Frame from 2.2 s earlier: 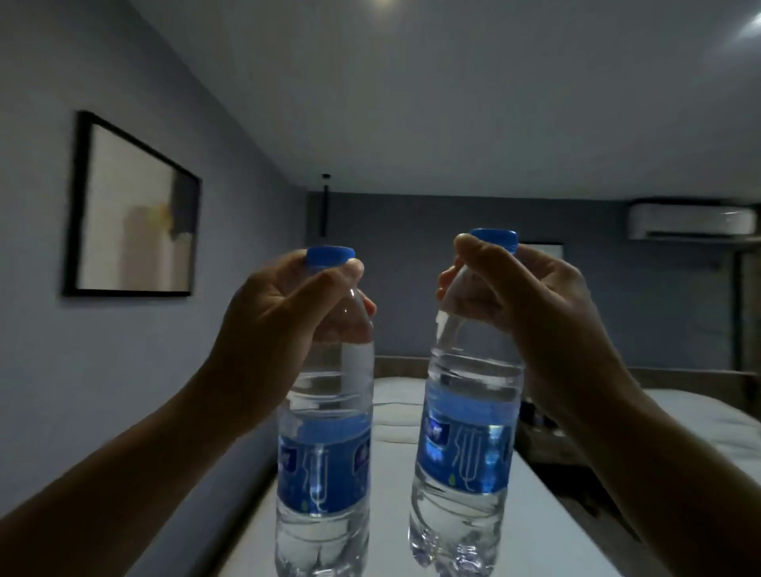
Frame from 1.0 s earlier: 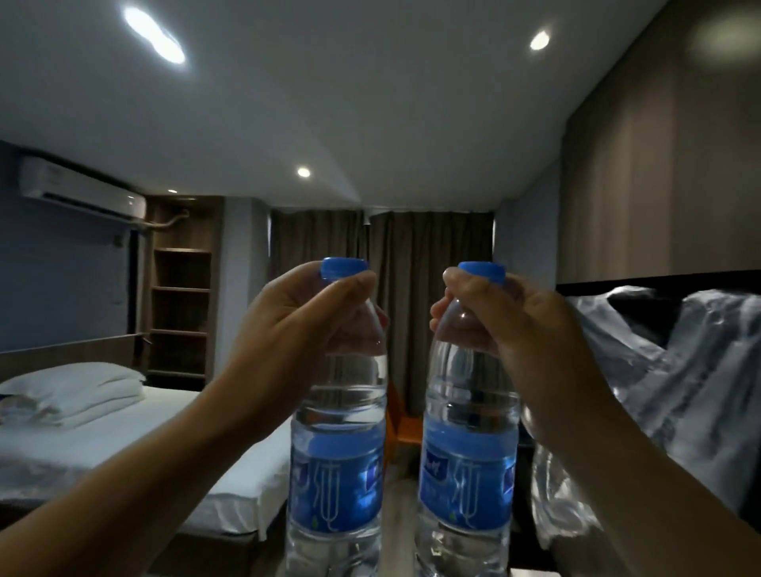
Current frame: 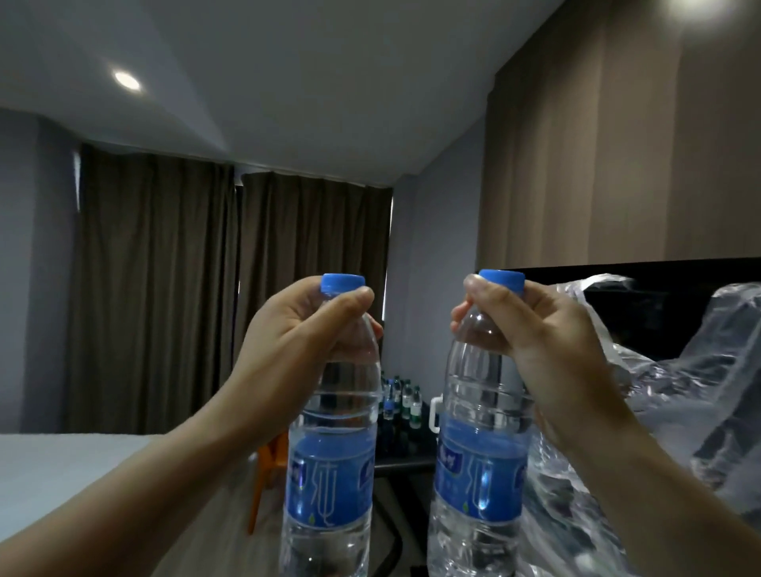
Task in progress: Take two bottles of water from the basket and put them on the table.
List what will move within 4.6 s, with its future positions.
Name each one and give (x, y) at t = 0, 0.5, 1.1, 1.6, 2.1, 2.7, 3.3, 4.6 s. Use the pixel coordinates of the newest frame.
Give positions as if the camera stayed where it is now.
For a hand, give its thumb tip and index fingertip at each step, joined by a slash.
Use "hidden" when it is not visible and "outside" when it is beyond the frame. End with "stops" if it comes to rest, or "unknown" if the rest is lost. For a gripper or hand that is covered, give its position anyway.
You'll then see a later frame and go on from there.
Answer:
blue-capped water bottle: (332, 440) (361, 353) (331, 331) (342, 330) (355, 335) (357, 347) (370, 382) (364, 394)
blue-capped water bottle: (485, 433) (421, 351) (366, 328) (366, 324) (374, 327) (362, 331) (376, 344) (367, 362)
left hand: (365, 298)/(369, 314) (376, 291)/(377, 300) (341, 290)/(344, 294) (350, 299)/(353, 302) (362, 311)/(363, 313) (364, 329)/(364, 330) (375, 369)/(377, 368) (367, 382)/(368, 381)
right hand: (473, 282)/(461, 300) (415, 287)/(412, 289) (367, 290)/(367, 294) (369, 295)/(369, 299) (379, 309)/(378, 312) (377, 329)/(378, 332) (386, 357)/(389, 359) (373, 379)/(377, 380)

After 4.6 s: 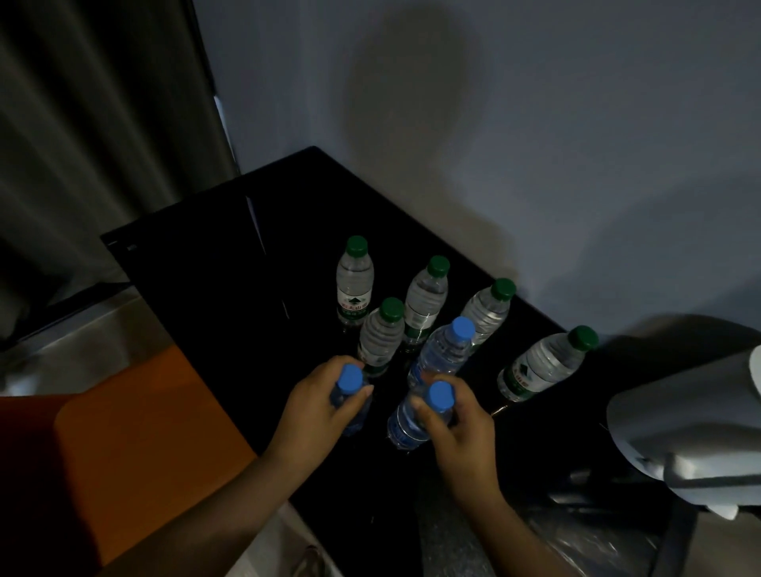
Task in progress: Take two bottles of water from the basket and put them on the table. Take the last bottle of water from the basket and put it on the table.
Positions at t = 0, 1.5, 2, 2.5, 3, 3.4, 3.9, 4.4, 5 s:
blue-capped water bottle: (419, 418) hidden (474, 562) hidden hidden hidden hidden hidden hidden
left hand: (367, 386)/(359, 366) (483, 489)/(501, 444) outside unknown
right hand: (419, 396)/(424, 375) outside/(565, 534) outside unknown

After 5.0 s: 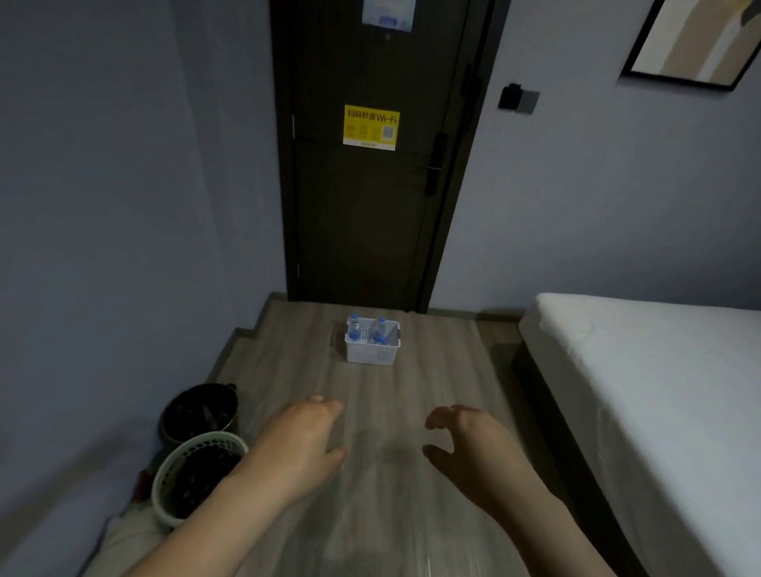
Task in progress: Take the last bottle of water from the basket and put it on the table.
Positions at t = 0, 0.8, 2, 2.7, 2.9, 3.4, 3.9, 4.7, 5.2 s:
blue-capped water bottle: (354, 331) (354, 331) (354, 331) (354, 331) (354, 331) (354, 331) (354, 330) (355, 331) (362, 312)
blue-capped water bottle: (379, 332) (379, 332) (379, 332) (379, 332) (379, 332) (379, 332) (379, 331) (379, 327) (379, 311)
left hand: (353, 438)/(344, 408) (363, 279)/(359, 274) (374, 230)/(371, 230) (361, 269)/(358, 267) (358, 284)/(355, 283) (359, 315)/(355, 309) (358, 317)/(354, 312) (358, 317)/(356, 314) (362, 295)/(361, 294)
right hand: (417, 447)/(416, 419) (398, 293)/(399, 286) (401, 232)/(401, 231) (387, 269)/(387, 270) (382, 284)/(382, 283) (378, 317)/(382, 311) (378, 322)/(381, 319) (377, 317)/(378, 315) (378, 297)/(379, 300)

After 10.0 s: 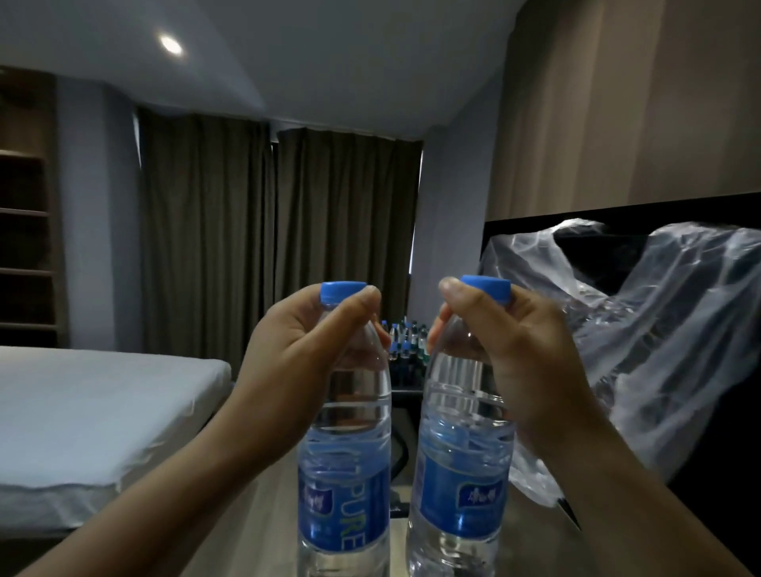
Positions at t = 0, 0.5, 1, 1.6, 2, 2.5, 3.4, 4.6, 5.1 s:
blue-capped water bottle: (344, 452) (302, 357) (334, 324) (325, 314) (320, 309) (334, 308) (338, 307) (361, 320) (371, 330)
blue-capped water bottle: (464, 446) (367, 353) (382, 320) (363, 314) (352, 313) (362, 308) (359, 312) (377, 327) (378, 334)
left hand: (371, 303)/(378, 324) (308, 272)/(316, 284) (345, 267)/(346, 276) (331, 270)/(333, 278) (325, 270)/(326, 277) (341, 276)/(341, 279) (343, 280)/(342, 285) (366, 299)/(367, 301) (374, 311)/(373, 312)
right hand: (443, 283)/(439, 319) (350, 267)/(349, 285) (373, 266)/(371, 278) (354, 272)/(354, 281) (343, 275)/(343, 283) (356, 276)/(357, 283) (353, 284)/(354, 289) (373, 304)/(374, 306) (375, 311)/(376, 311)

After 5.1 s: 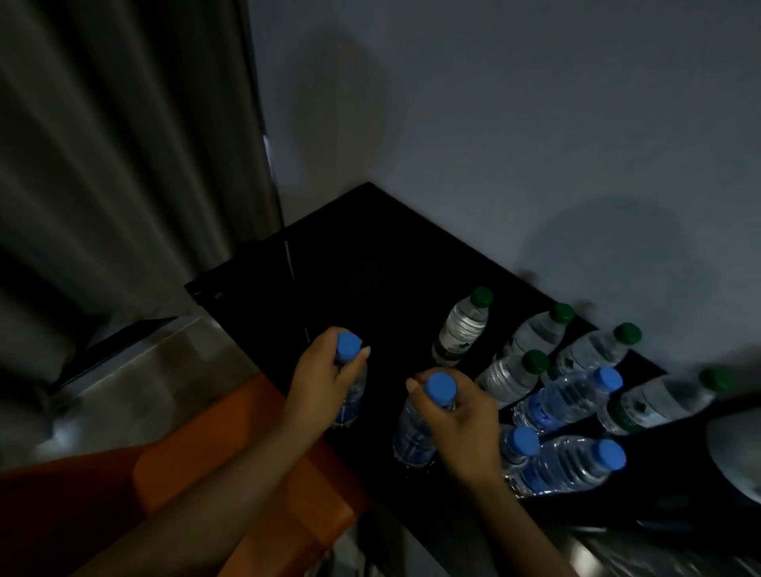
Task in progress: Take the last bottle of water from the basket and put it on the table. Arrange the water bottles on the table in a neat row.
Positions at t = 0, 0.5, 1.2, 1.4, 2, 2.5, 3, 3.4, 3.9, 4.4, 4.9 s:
blue-capped water bottle: (347, 383) (340, 379) (342, 380) (342, 379) (344, 379) (334, 368) (334, 368) hidden hidden hidden hidden
blue-capped water bottle: (423, 422) (420, 423) (410, 380) (412, 378) (414, 377) (414, 377) (414, 377) (414, 377) hidden hidden hidden
left hand: (366, 348)/(356, 348) (354, 347)/(346, 343) (350, 352)/(343, 341) (348, 353)/(343, 341) (350, 352)/(342, 343) (407, 372)/(407, 349) outside/(585, 568) outside unknown
right hand: (411, 383)/(419, 387) (403, 386)/(412, 380) (401, 350)/(409, 338) (403, 349)/(415, 337) (413, 403)/(427, 378) (445, 463)/(453, 436) outside unknown

